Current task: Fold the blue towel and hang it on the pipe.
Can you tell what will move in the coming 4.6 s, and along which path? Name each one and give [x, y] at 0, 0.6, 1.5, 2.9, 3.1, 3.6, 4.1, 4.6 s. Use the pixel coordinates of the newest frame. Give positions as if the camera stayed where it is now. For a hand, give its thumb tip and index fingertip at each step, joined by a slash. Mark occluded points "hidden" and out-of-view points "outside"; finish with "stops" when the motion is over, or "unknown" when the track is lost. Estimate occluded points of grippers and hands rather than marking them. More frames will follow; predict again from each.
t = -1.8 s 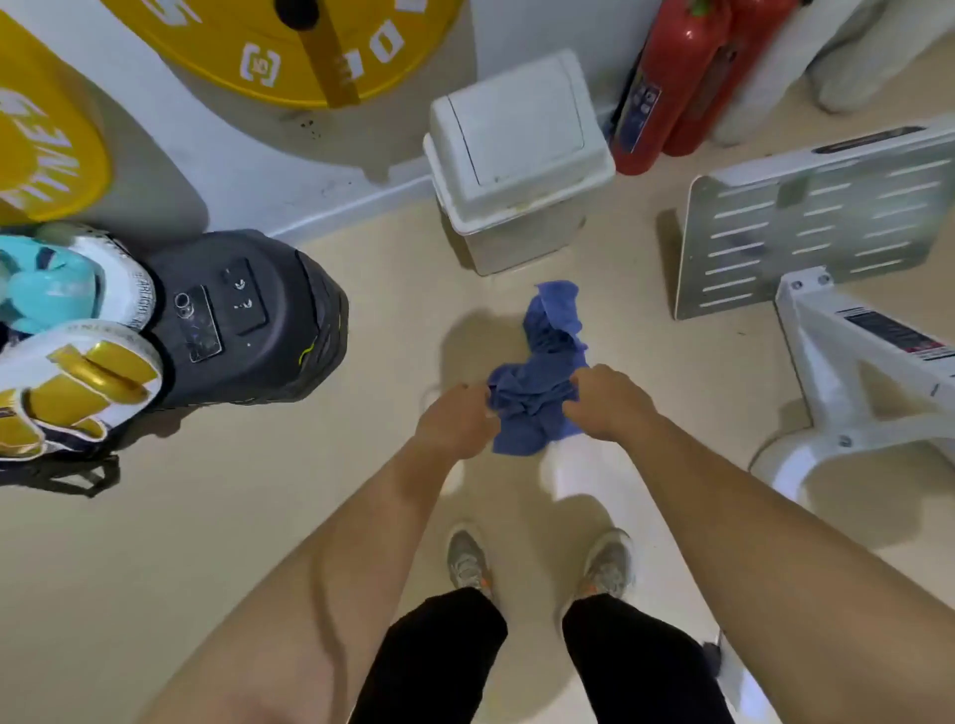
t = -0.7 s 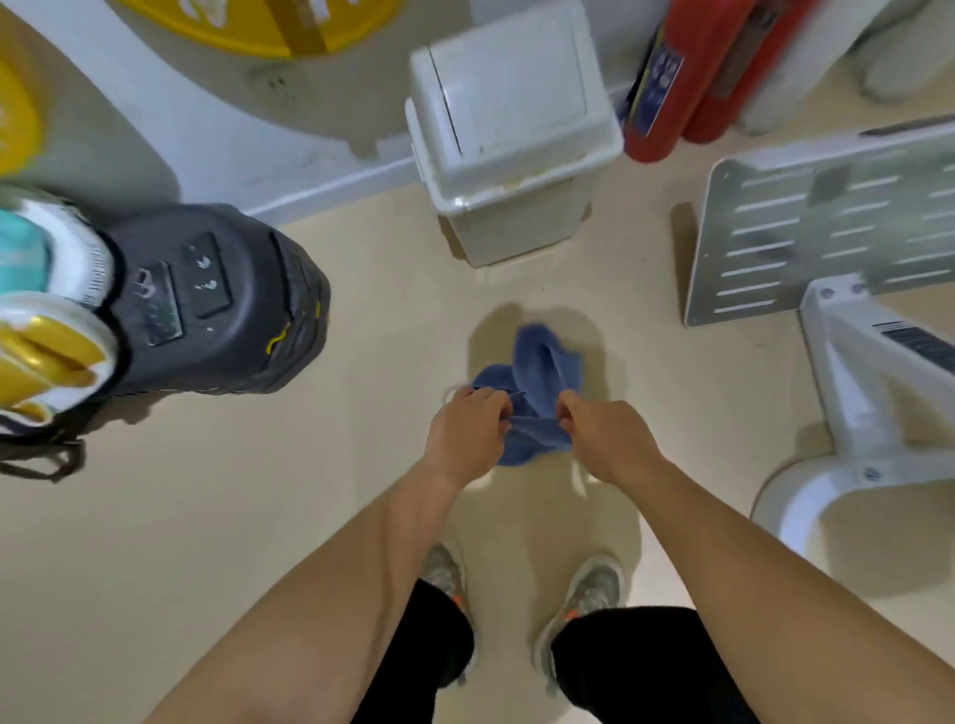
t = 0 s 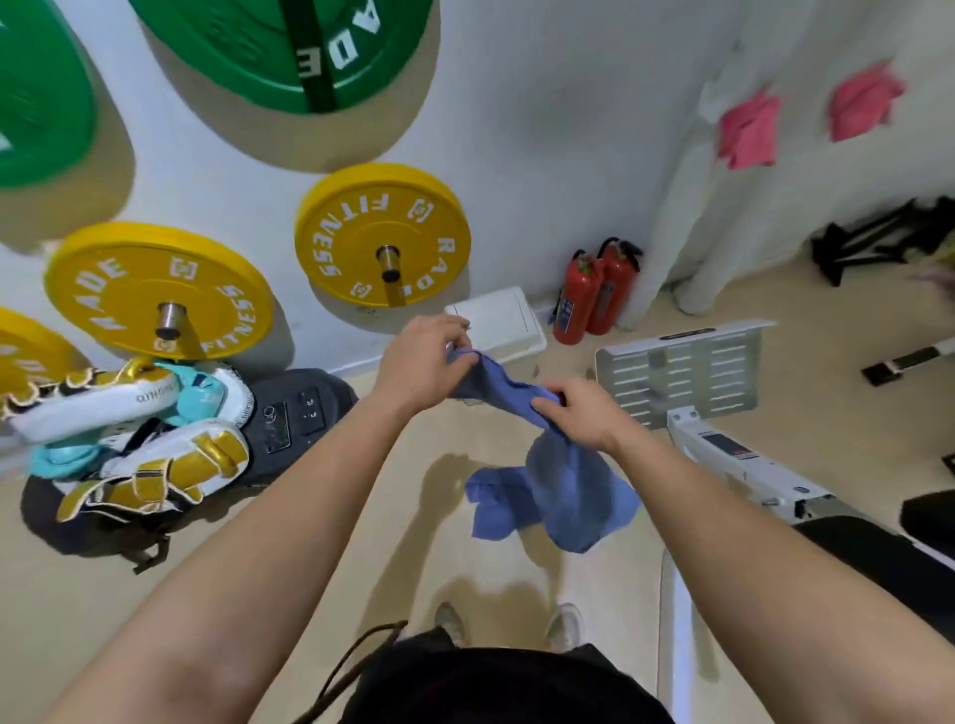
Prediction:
blue towel: [560, 463] [500, 399] [523, 410] [504, 441] [482, 420] [516, 427] [483, 397] [501, 422]
left hand: [474, 354]/[468, 357] [462, 324]/[468, 328] [492, 353]/[496, 349] [493, 374]/[490, 361] [494, 365]/[495, 356] [464, 357]/[470, 359] [484, 346]/[489, 340] [474, 346]/[492, 339]
right hand: [538, 403]/[555, 419] [518, 358]/[536, 381] [503, 342]/[530, 362] [501, 382]/[510, 385] [496, 371]/[504, 378] [509, 354]/[515, 362] [507, 344]/[502, 351] [489, 338]/[497, 350]

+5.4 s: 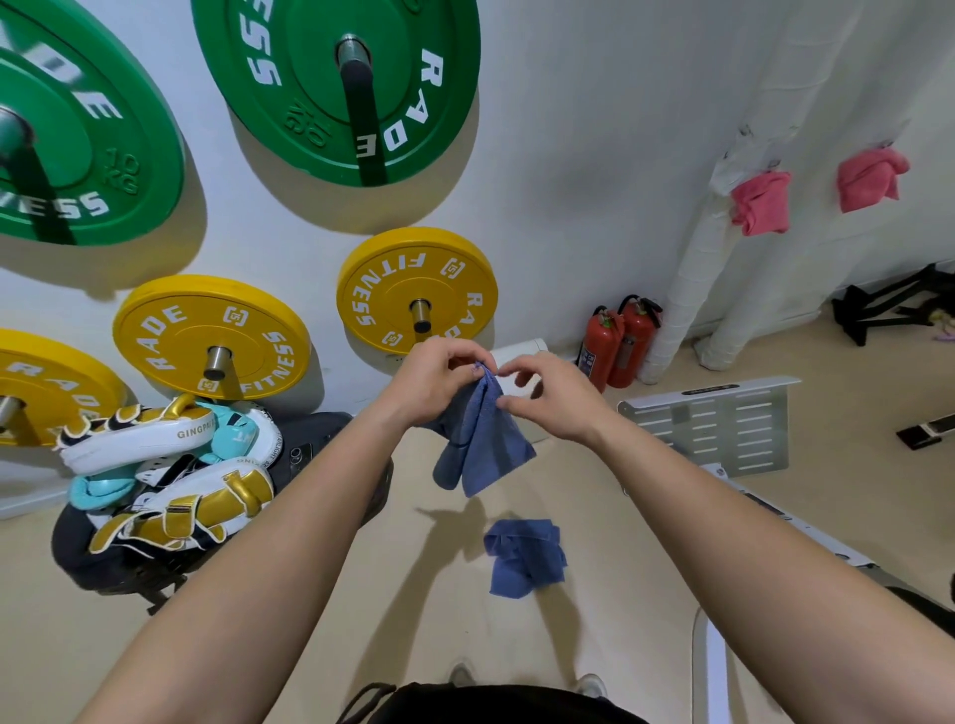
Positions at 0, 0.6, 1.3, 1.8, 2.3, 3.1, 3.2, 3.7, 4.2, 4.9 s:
blue towel: [480, 433] [484, 434] [466, 408] [485, 417] [522, 377] [522, 429] [517, 447] [516, 468] [508, 459] [470, 452]
left hand: [479, 365]/[495, 373] [452, 348]/[469, 352] [385, 325]/[400, 324] [381, 323]/[392, 326] [405, 351]/[415, 354] [454, 385]/[462, 382] [485, 402]/[493, 399] [503, 421]/[508, 413] [492, 408]/[497, 399] [449, 406]/[462, 399]
right hand: [498, 398]/[500, 385] [522, 427]/[523, 424] [586, 428]/[578, 418] [591, 409]/[592, 423] [626, 313]/[628, 316] [594, 394]/[597, 399] [560, 411]/[570, 415] [518, 437]/[514, 429] [523, 432]/[504, 412] [521, 452]/[504, 427]

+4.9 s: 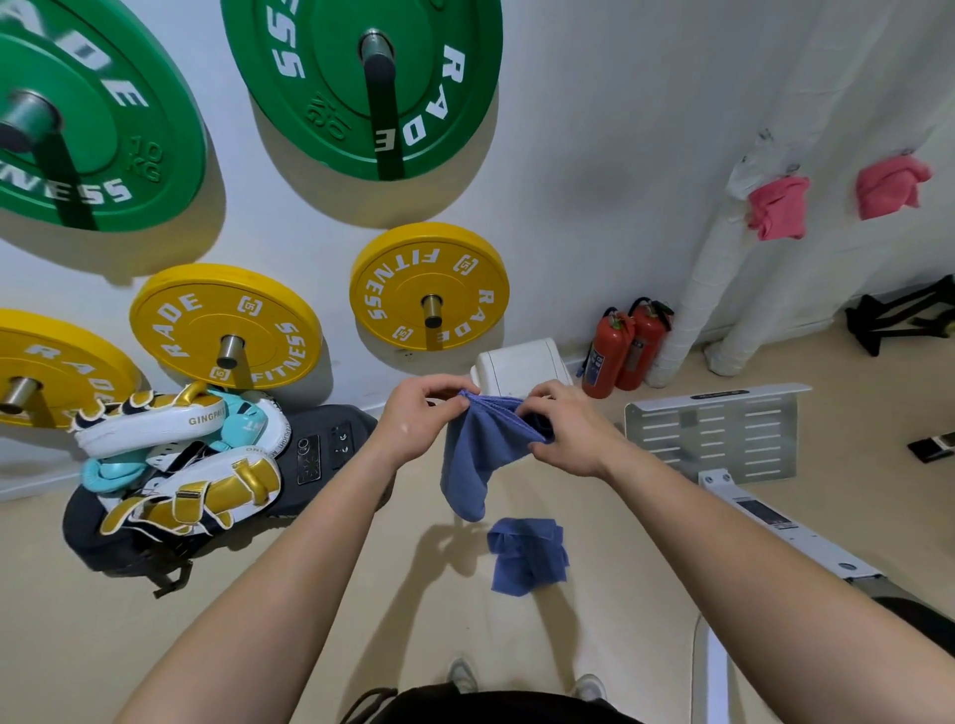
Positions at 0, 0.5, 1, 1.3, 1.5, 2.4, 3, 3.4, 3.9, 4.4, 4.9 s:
blue towel: [482, 445] [508, 440] [517, 406] [491, 423] [480, 416] [507, 392] [500, 406] [501, 420] [490, 438] [481, 453] [513, 452]
left hand: [463, 399]/[476, 392] [429, 389]/[438, 387] [462, 360]/[470, 359] [492, 362]/[497, 354] [486, 365]/[478, 354] [416, 413]/[420, 416] [461, 382]/[454, 389] [491, 408]/[498, 397] [467, 412]/[479, 399] [443, 417]/[457, 412] [485, 438]/[481, 422]
right hand: [532, 447]/[516, 422] [524, 400]/[518, 394] [549, 372]/[533, 373] [498, 378]/[505, 359] [493, 359]/[501, 358] [597, 309]/[598, 315] [541, 365]/[544, 367] [499, 414]/[504, 408] [543, 418]/[531, 400] [533, 448]/[543, 439] [537, 417]/[529, 390]

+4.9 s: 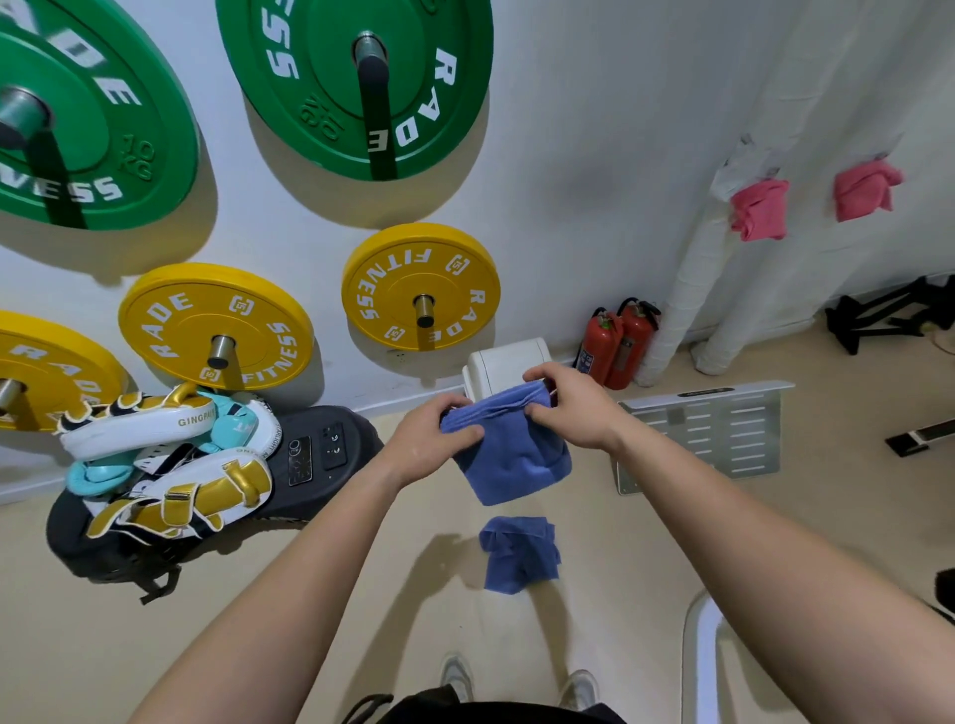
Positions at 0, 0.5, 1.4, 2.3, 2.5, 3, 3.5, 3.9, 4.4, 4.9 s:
blue towel: [507, 442] [551, 438] [605, 380] [680, 379] [667, 350] [690, 248] [849, 166] [913, 103] outside outside
left hand: [480, 428]/[476, 414] [541, 399]/[544, 386] [565, 362]/[570, 353] [630, 361]/[614, 350] [641, 344]/[625, 332] [671, 247]/[667, 233] [801, 167]/[791, 159] [868, 107]/[860, 104] [941, 24]/[930, 24] outside
right hand: [531, 407]/[523, 382] [560, 425]/[573, 398] [641, 425]/[639, 362] [678, 367]/[673, 361] [672, 346]/[668, 329] [717, 276]/[732, 250] [869, 168]/[878, 155] [928, 104]/[934, 95] outside outside

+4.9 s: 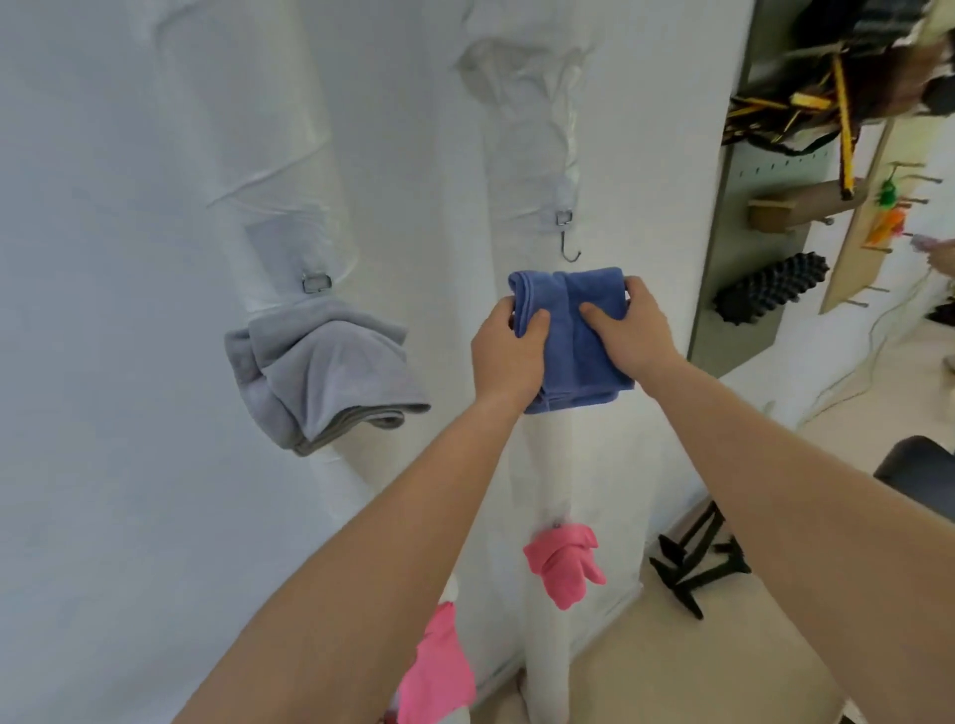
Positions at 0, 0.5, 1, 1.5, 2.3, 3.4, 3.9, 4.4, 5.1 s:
blue towel: [571, 337] [573, 264] [582, 284] [578, 278] [578, 277] [577, 276] [563, 294] [563, 294] hidden
left hand: [540, 311]/[539, 321] [534, 236]/[508, 236] [575, 249]/[561, 244] [571, 285]/[558, 245] [566, 267]/[554, 246] [552, 286]/[542, 270] [408, 525]/[394, 433] outside outside
right hand: [586, 298]/[600, 294] [595, 229]/[609, 214] [600, 251]/[584, 256] [592, 281]/[584, 247] [590, 274]/[584, 273] [617, 279]/[606, 263] [481, 495]/[494, 430] outside outside

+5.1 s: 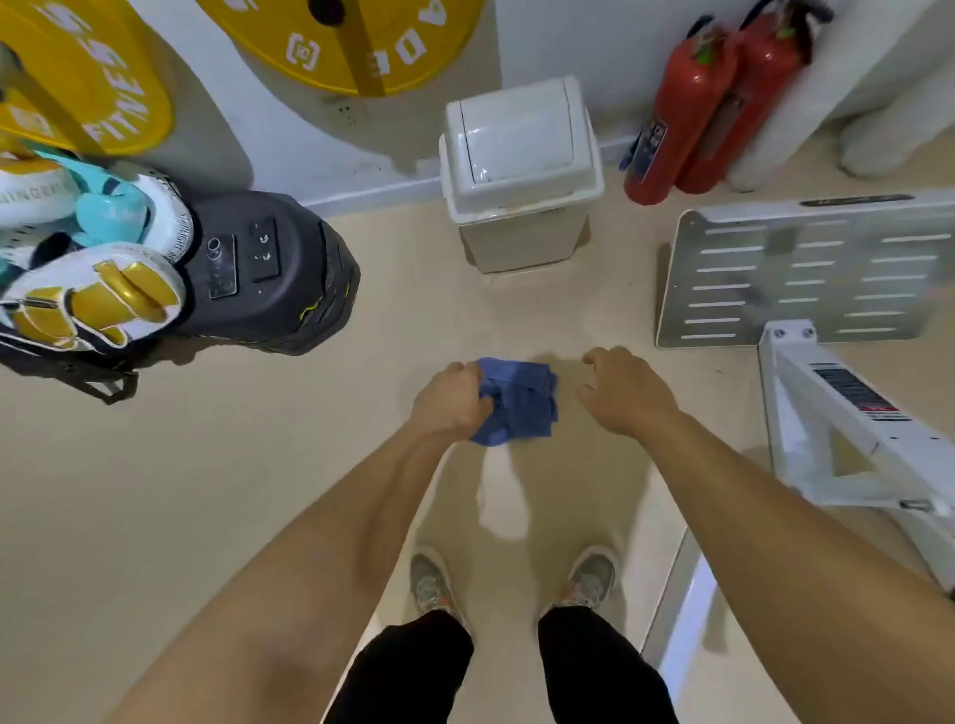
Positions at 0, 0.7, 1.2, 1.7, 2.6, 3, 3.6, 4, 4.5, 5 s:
blue towel: [515, 399] [511, 403] [500, 424] [1, 568] hidden outside outside outside outside outside
left hand: [485, 394]/[477, 377] [492, 382]/[493, 377] [449, 398]/[446, 399] outside/[15, 293] unknown
right hand: [590, 384]/[590, 361] [525, 384]/[526, 382] [518, 387]/[516, 396] [8, 308]/outside unknown

